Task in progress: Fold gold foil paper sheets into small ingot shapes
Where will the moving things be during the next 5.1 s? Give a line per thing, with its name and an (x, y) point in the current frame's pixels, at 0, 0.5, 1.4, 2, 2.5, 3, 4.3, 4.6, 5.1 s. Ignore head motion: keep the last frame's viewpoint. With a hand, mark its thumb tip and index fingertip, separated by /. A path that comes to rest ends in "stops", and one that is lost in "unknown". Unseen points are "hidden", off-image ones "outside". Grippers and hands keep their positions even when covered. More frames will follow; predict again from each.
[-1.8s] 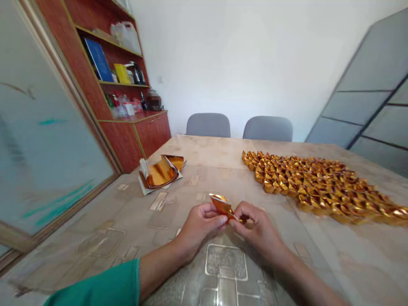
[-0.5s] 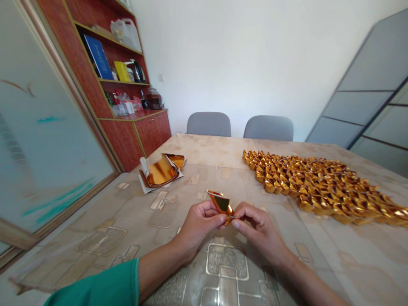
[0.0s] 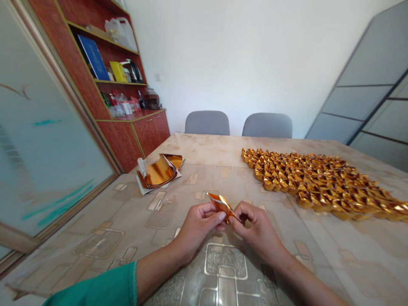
folded gold foil paper: (222, 207) (222, 210) (223, 210) (222, 209) (220, 207) (222, 209) (223, 209) (226, 211) (230, 212)
left hand: (229, 213)/(229, 214) (229, 213)/(229, 218) (230, 216)/(229, 218) (229, 214)/(227, 217) (226, 210)/(227, 213) (227, 211)/(227, 208) (228, 214)/(226, 210) (228, 211)/(227, 211) (222, 210)/(224, 201)
right hand: (232, 218)/(237, 227) (232, 220)/(235, 229) (226, 223)/(230, 225) (227, 222)/(231, 217) (226, 219)/(233, 223) (226, 218)/(231, 227) (227, 218)/(233, 229) (225, 219)/(234, 229) (230, 219)/(238, 226)

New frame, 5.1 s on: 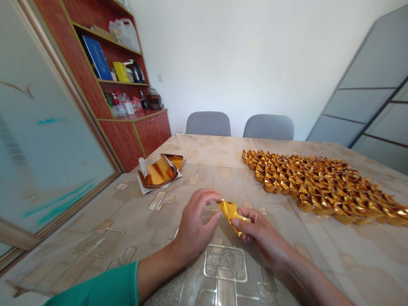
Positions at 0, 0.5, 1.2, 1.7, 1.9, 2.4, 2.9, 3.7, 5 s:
folded gold foil paper: (231, 213) (229, 211) (228, 219) (222, 211) (224, 217) (227, 221) (226, 218) (226, 205) (228, 210)
left hand: (222, 212)/(225, 202) (223, 216)/(226, 220) (228, 221)/(224, 223) (224, 211)/(221, 210) (226, 217)/(221, 214) (225, 210)/(224, 214) (224, 209)/(222, 213) (228, 210)/(228, 214) (229, 217)/(234, 221)
right hand: (231, 220)/(238, 228) (236, 210)/(234, 211) (236, 210)/(238, 216) (232, 224)/(223, 209) (232, 225)/(222, 222) (233, 227)/(225, 228) (231, 232)/(222, 227) (231, 214)/(233, 221) (232, 214)/(236, 223)

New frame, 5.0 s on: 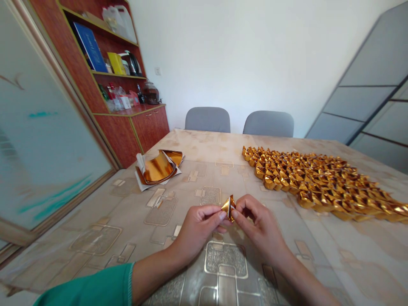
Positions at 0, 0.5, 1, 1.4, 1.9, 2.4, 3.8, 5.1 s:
left hand: (230, 214)/(235, 218) (234, 218)/(234, 225) (229, 212)/(228, 215) (228, 211)/(230, 216) (226, 208)/(228, 212) (229, 212)/(231, 219) (232, 215)/(230, 221) (228, 212)/(227, 220)
right hand: (233, 211)/(237, 220) (228, 218)/(238, 224) (230, 220)/(234, 211) (229, 217)/(236, 218) (231, 218)/(235, 213) (227, 214)/(231, 218) (225, 218)/(234, 223) (227, 215)/(230, 223)

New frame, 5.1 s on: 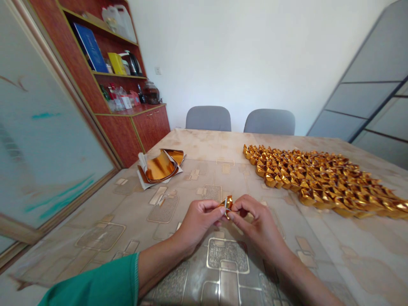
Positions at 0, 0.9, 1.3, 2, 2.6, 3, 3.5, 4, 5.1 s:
left hand: (229, 209)/(228, 217) (231, 209)/(227, 215) (229, 208)/(225, 212) (228, 210)/(222, 210) (226, 206)/(221, 205) (226, 206)/(220, 208) (227, 208)/(224, 207) (226, 211)/(227, 206) (226, 214)/(229, 209)
right hand: (228, 213)/(231, 220) (228, 210)/(228, 213) (227, 212)/(232, 217) (231, 208)/(232, 213) (227, 210)/(231, 220) (228, 214)/(233, 209) (235, 214)/(233, 211) (235, 212)/(230, 211) (233, 215)/(226, 217)

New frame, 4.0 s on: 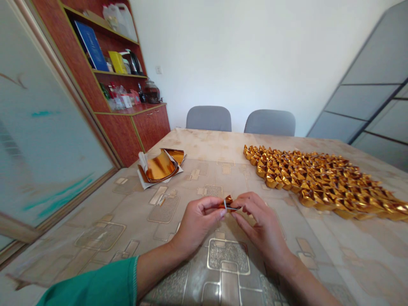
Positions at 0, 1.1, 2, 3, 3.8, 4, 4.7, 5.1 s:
left hand: (227, 211)/(228, 206) (228, 215)/(230, 210) (228, 211)/(228, 210) (233, 221)/(229, 210) (232, 209)/(226, 209) (229, 206)/(222, 205) (228, 207)/(221, 207) (229, 210)/(222, 211)
right hand: (236, 212)/(231, 211) (234, 215)/(228, 217) (236, 214)/(234, 216) (230, 213)/(238, 219) (232, 210)/(238, 216) (235, 205)/(236, 214) (233, 209)/(235, 219) (233, 208)/(237, 219)

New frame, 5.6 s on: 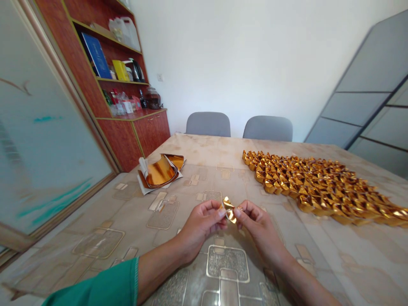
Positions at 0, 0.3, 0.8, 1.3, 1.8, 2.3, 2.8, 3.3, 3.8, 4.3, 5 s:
folded gold foil paper: (229, 210) (232, 203) (230, 208) (235, 228) (237, 234) (237, 241) (234, 239) (234, 237) (233, 236) (234, 233) (231, 227)
right hand: (235, 209)/(239, 221) (237, 206)/(239, 213) (230, 216)/(235, 222) (238, 215)/(233, 231) (234, 222)/(237, 237) (241, 229)/(240, 238) (243, 231)/(242, 237) (241, 228)/(242, 235) (240, 223)/(240, 233) (240, 219)/(238, 230) (237, 216)/(246, 232)

